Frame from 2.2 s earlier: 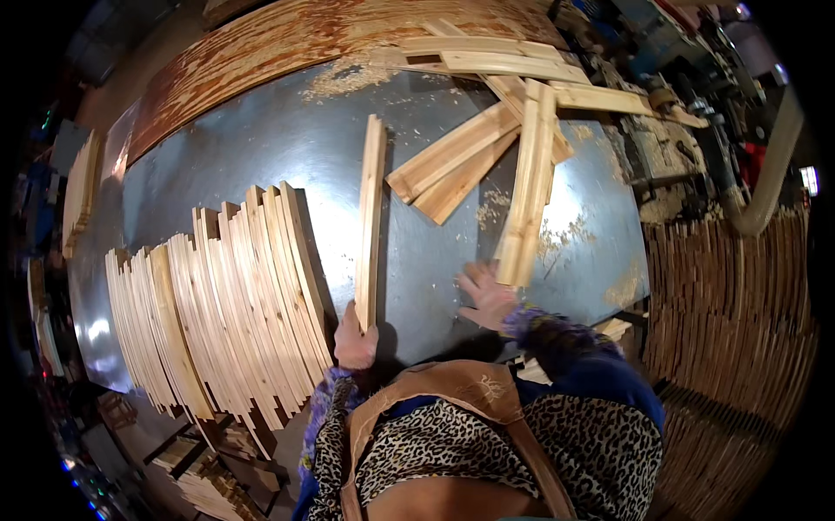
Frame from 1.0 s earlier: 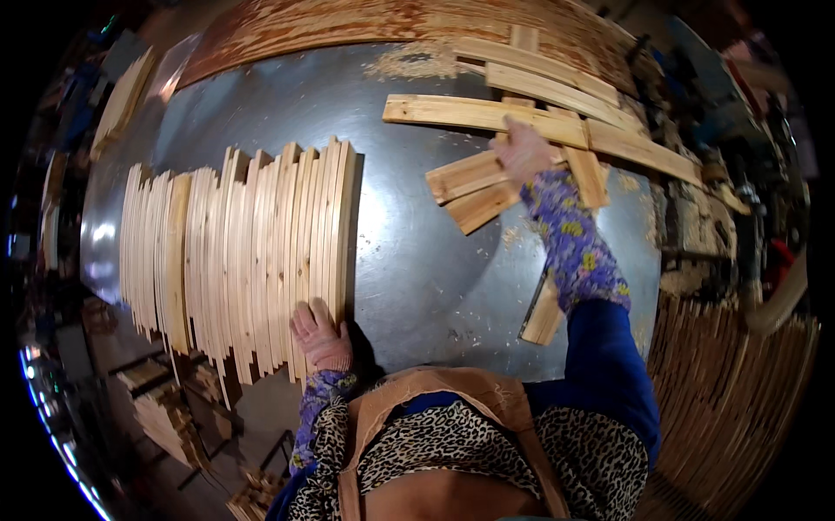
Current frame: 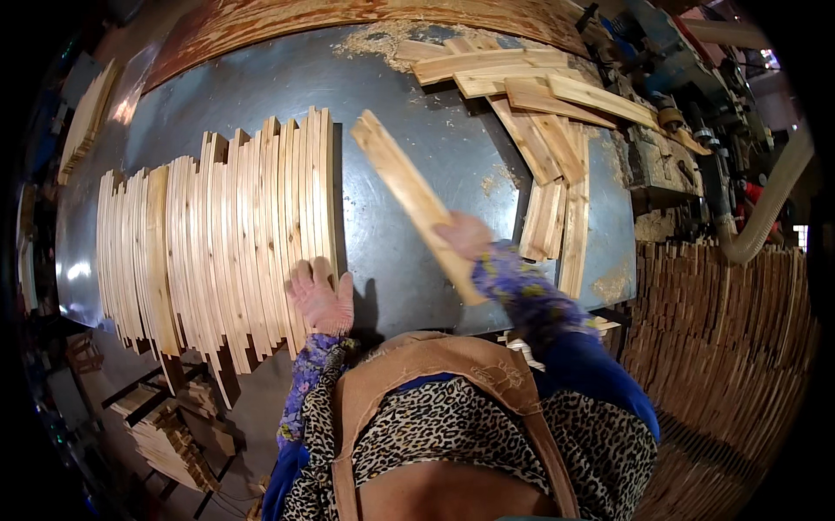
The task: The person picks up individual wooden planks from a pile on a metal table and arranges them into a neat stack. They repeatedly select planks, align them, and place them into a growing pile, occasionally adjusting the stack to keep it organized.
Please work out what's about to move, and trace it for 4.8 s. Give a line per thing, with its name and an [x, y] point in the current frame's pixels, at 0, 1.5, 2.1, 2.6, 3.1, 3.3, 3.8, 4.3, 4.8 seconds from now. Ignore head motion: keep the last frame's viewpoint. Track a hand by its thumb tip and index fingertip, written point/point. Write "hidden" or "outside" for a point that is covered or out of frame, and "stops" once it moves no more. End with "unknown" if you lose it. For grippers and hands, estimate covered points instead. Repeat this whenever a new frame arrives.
knotty pine plank: [417, 202] [365, 179] [303, 237] [303, 237] hidden hidden hidden hidden hidden
pale pine plank: hidden [375, 125] [423, 206] [330, 205] hidden hidden hidden hidden hidden
long pine plank: hidden [440, 223] [437, 204] [413, 199] [334, 215] [334, 215] [334, 215] [334, 215] hidden
wide golden plank: hidden [538, 119] [538, 119] [538, 119] [538, 119] [539, 116] [468, 270] [350, 218] [350, 218]
pair of wide golden planks: hidden hidden hidden hidden hidden hidden [490, 111] [490, 111] [446, 176]
left hand: [347, 279]/[315, 259] [359, 187]/[386, 189] [452, 288]/[430, 262] [374, 299]/[357, 273] [364, 268]/[346, 235] [363, 266]/[346, 233] [367, 260]/[351, 230] [371, 257]/[349, 224] [415, 237]/[404, 229]
right hand: [428, 232]/[440, 226] [471, 327]/[467, 316] [434, 273]/[447, 244] [404, 247]/[425, 221] [501, 160]/[482, 157] [525, 115]/[512, 111] [500, 318]/[504, 306] [404, 230]/[412, 212] [452, 201]/[449, 197]

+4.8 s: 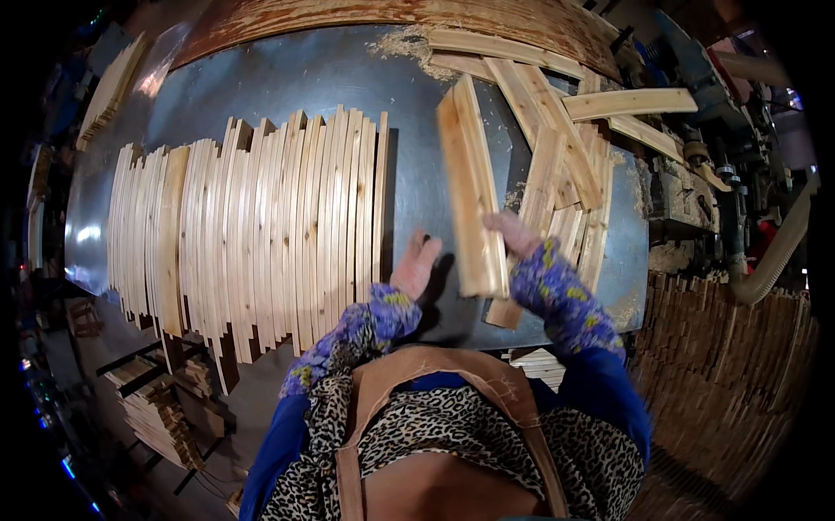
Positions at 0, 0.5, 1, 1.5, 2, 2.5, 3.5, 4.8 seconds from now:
pair of wide golden planks: [472, 189] [395, 233] [362, 223] [371, 217] [371, 217] [371, 217] [371, 217] hidden
extra-long pale plank: [535, 208] [535, 208] [511, 172] [394, 211] [391, 200] stops
light pine plank: hidden hidden hidden [506, 133] [501, 108] [394, 218] [394, 218] hidden
tan pine plank: [564, 137] [564, 137] [564, 137] [564, 137] [564, 137] [552, 143] [411, 206] hidden
light pine plank: hidden [490, 38] [490, 38] [490, 38] [490, 38] [490, 38] [510, 51] [416, 202]
tan pine plank: hidden hidden hidden hidden hidden [499, 67] [499, 67] [483, 94]
left hand: [435, 247]/[425, 237] [394, 297]/[388, 276] [361, 302]/[359, 276] [404, 291]/[384, 255] [401, 296]/[390, 257] [412, 283]/[395, 244] [417, 287]/[402, 249] [428, 288]/[415, 249]
right hand: [476, 215]/[473, 210] [411, 277]/[426, 251] [467, 266]/[491, 240] [402, 278]/[402, 260] [500, 169]/[517, 155] [522, 172]/[527, 156] [502, 117]/[528, 107] [470, 134]/[474, 128]

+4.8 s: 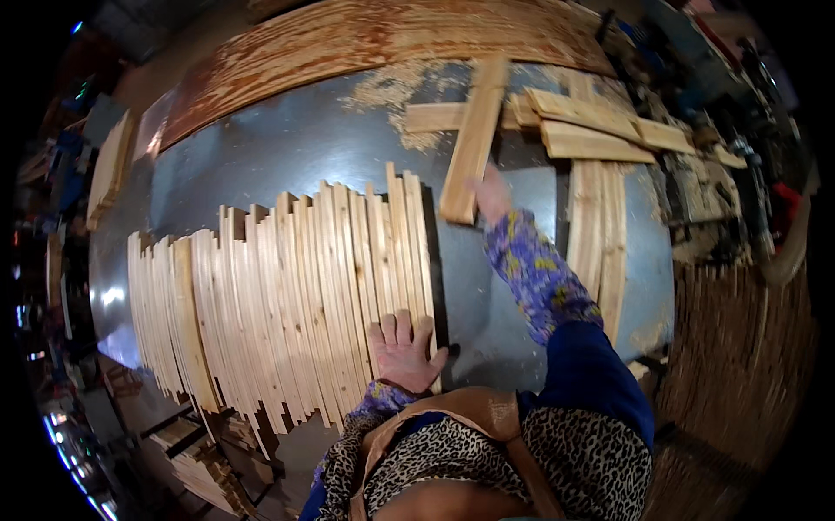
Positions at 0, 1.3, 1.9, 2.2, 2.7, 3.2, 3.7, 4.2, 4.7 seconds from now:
bundle of pale planks on edge: [350, 293] [350, 293] [350, 293] [350, 293] [350, 293] [350, 293] [356, 282] [329, 282] [325, 290]
tan pine plank: [472, 141] [425, 258] [425, 258] [425, 258] hidden hidden hidden hidden hidden
slim pale plank: hidden [455, 292] [465, 294] [473, 294] [472, 288] [453, 275] hidden hidden hidden
broad knotted plank: hidden hidden [483, 111] [508, 195] [305, 379] [181, 346] [156, 347] stops
left hand: [445, 353]/[428, 317] [482, 371]/[481, 334] [483, 360]/[483, 330] [480, 351]/[477, 319] [323, 348]/[307, 332] [217, 359]/[196, 353] [279, 415]/[257, 413] [237, 403]/[218, 402] [249, 398]/[229, 401]
right hand: [470, 179]/[475, 168] [479, 321]/[481, 308] [463, 110]/[465, 114] [520, 221]/[522, 213] [502, 253]/[489, 248] [455, 295]/[459, 270] [441, 260]/[428, 257] [417, 274]/[406, 257] [421, 265]/[409, 253]

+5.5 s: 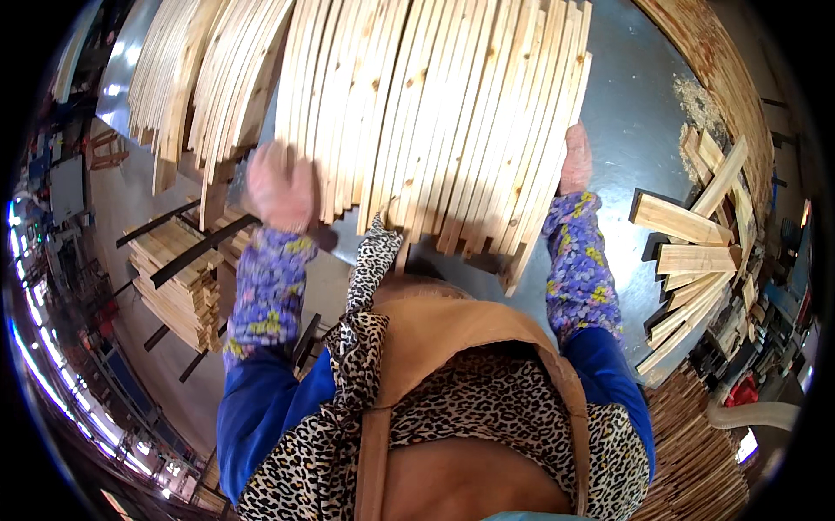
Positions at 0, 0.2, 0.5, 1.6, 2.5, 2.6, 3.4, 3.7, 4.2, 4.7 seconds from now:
bundle of pale planks on edge: [437, 117] [441, 104] [446, 119] [444, 106] [424, 82] [436, 64] outside [410, 108] [404, 145] [383, 105]
broad knotted plank: [187, 78] [187, 78] [187, 78] [172, 61] stops
left hand: [309, 158]/[290, 149] [452, 56]/[450, 31] outside [159, 146]/[160, 150] [311, 50]/[334, 50] [306, 24]/[339, 29] outside [188, 17]/[217, 17] [261, 128]/[271, 114] [267, 125]/[271, 105]
right hand: [563, 123]/[557, 110] [561, 126]/[562, 114] [571, 128]/[563, 119] [583, 122]/[570, 122] [589, 81]/[562, 78] [618, 87]/[593, 82] [723, 105]/[698, 95] [691, 162]/[658, 133] [540, 219]/[520, 200] [492, 202]/[481, 187]

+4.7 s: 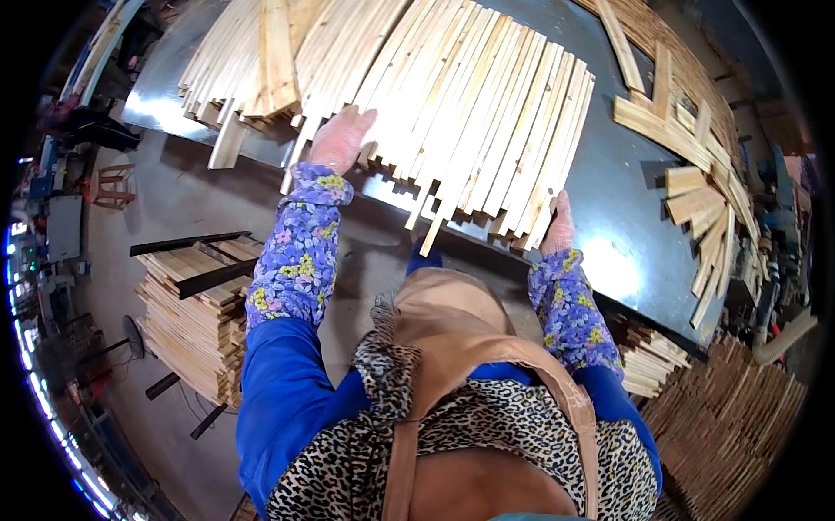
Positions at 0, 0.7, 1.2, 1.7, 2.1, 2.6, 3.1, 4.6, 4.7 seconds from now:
bundle of pale planks on edge: [476, 120] [450, 114] [461, 117] [406, 104] [388, 106] [388, 116] [363, 77] stops
broad knotted plank: [277, 46] [276, 32] [306, 38] [355, 80] [333, 101] [333, 101] [357, 70] [306, 74] [306, 74]
broad yellowish plank: hidden [299, 35] [327, 45] [392, 67] [381, 62] [381, 62] [384, 70] [346, 49] [346, 49]
left hand: [374, 127]/[368, 113] [280, 89]/[253, 65] [303, 104]/[279, 70] [350, 157]/[330, 121] [402, 158]/[384, 132] [402, 155]/[381, 130] [327, 116]/[323, 110] [520, 52]/[510, 43] [530, 44]/[517, 30]
right hand: [563, 194]/[546, 189] [546, 198]/[544, 195] [538, 187]/[539, 185] [500, 121]/[514, 105] [436, 12]/[443, 14] [438, 12]/[439, 15] [525, 69]/[530, 61] [590, 146]/[595, 143] [589, 122]/[596, 116]

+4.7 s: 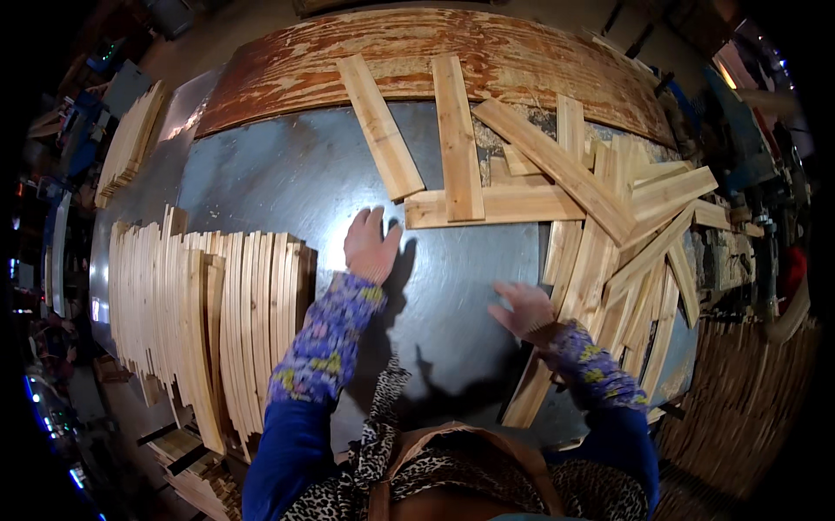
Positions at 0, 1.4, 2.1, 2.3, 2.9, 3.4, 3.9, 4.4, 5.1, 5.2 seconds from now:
wide knotty plank: [381, 128] [402, 284] [338, 327] [325, 340] [328, 322] [327, 332] [232, 333] [194, 336] stops
wide knotty plank: [457, 138] [435, 271] [358, 328] [353, 340] [375, 324] [380, 343] [312, 339] [301, 335] stops
long tan plank: [496, 206] [496, 206] [374, 327] [362, 339] [384, 323] [389, 328] [326, 342] [314, 340] stops
reddish-tan plank: hidden hidden hidden hidden [399, 321] [399, 321] [399, 321] [465, 270] [439, 339] [414, 343]
left hand: [400, 230]/[381, 210] [400, 350]/[403, 321] [369, 396]/[353, 379] [347, 393]/[334, 375] [359, 388]/[355, 374] [354, 405]/[347, 381] [221, 412]/[214, 392] [184, 398]/[174, 392] [424, 326]/[420, 313] [410, 331]/[403, 320]
right hand: [491, 308]/[501, 288] [478, 269]/[471, 271] [365, 340]/[378, 318] [349, 345]/[366, 315] [365, 333]/[371, 316] [373, 335]/[377, 321] [312, 360]/[331, 332] [486, 259]/[489, 227] [516, 176]/[504, 182] [517, 159]/[508, 163]

